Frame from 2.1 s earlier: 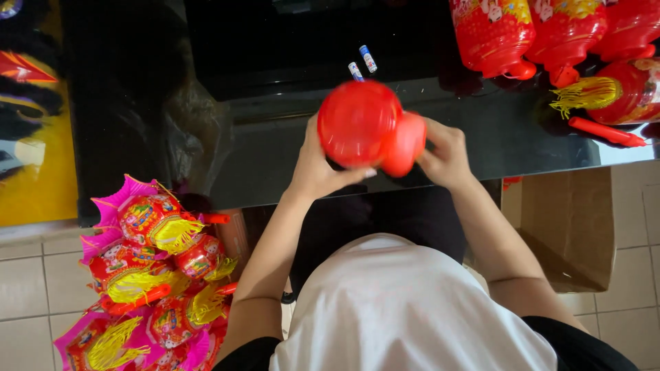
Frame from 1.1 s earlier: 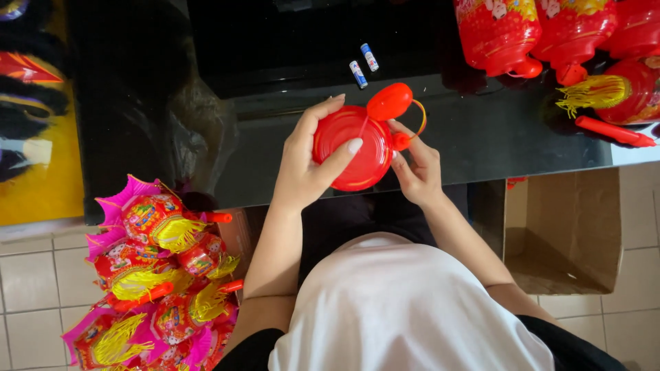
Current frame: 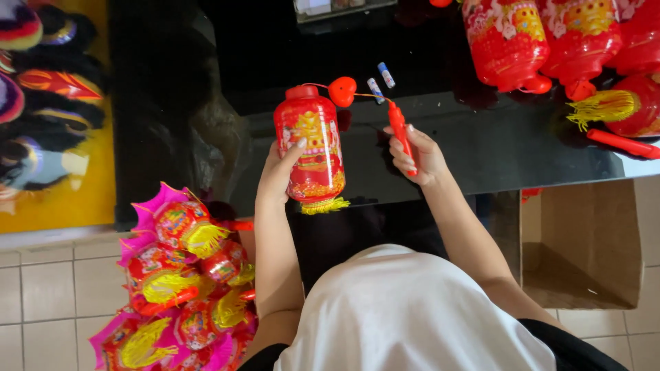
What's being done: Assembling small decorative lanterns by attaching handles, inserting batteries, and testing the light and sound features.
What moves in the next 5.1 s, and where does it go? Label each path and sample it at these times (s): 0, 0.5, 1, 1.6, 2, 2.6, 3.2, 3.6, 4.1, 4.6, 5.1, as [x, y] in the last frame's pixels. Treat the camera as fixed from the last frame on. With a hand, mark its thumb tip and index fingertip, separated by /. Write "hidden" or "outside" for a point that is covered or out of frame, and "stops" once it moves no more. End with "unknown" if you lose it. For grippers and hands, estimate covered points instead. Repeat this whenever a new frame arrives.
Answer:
red lantern with yellow tassel: [309, 147] [308, 163] [313, 146] [279, 116] stops
red lantern handle tube: [401, 137] [410, 117] [407, 120] [385, 126] [374, 115] [373, 113] [383, 115] [379, 114] [376, 115] [381, 122] [379, 120]
left hand: [308, 142]/[296, 137] [275, 129]/[260, 125] [332, 166]/[282, 122] [384, 127]/[382, 107] [355, 99]/[358, 89] [351, 99]/[352, 92] stops
right hand: [408, 125]/[387, 127] [415, 110]/[399, 105] [416, 111]/[394, 114] [390, 139]/[385, 119] [394, 128]/[385, 121] [398, 122]/[392, 134] [396, 127]/[397, 116] [405, 120]/[394, 116] [400, 124]/[391, 117] [391, 134]/[386, 116] [393, 132]/[398, 108]

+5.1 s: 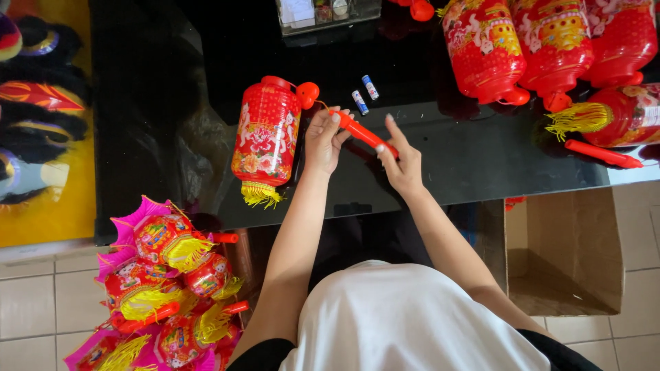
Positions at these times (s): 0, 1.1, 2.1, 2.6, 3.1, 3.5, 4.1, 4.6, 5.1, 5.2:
red lantern handle tube: [367, 135] [340, 131] [350, 139] [348, 137] [349, 136] [358, 144] [349, 126] [365, 130] stops
blue and white battery: [370, 87] [370, 87] [371, 88] [371, 89] [367, 92] [378, 112] hidden hidden hidden hidden
left hand: [338, 115]/[338, 108] [342, 120]/[329, 123] [357, 131]/[340, 139] [352, 128]/[337, 136] [356, 128]/[339, 135] [371, 142]/[347, 144] [354, 116]/[344, 121] [342, 104]/[339, 107] [344, 106]/[349, 95] [342, 106]/[351, 98]
right hand: [380, 147]/[385, 123] [359, 108]/[360, 93] [358, 99]/[351, 84] [370, 86]/[379, 70] [369, 99]/[369, 90] [375, 114]/[374, 109] [350, 146]/[356, 120] [370, 144]/[373, 126] [367, 146]/[371, 130] [366, 147]/[372, 132]

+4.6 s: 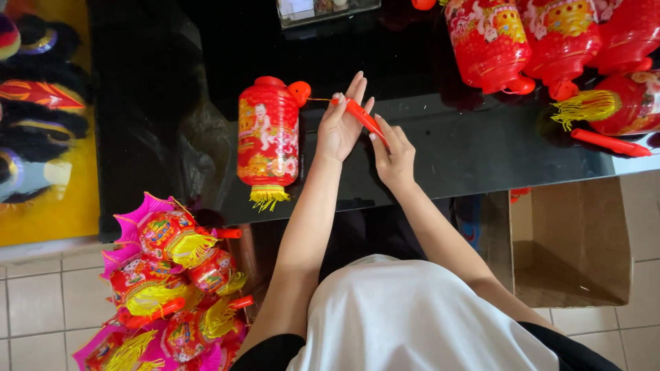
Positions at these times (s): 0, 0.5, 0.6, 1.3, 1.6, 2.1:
left hand: [344, 96]/[340, 99] [345, 98]/[350, 87] [344, 98]/[352, 89] [355, 100]/[363, 89] [357, 99]/[363, 88] [354, 102]/[359, 94]
right hand: [372, 136]/[375, 118] [369, 138]/[374, 121] [369, 139]/[374, 124] [385, 124]/[375, 134] [379, 127]/[372, 125] [372, 132]/[378, 118]

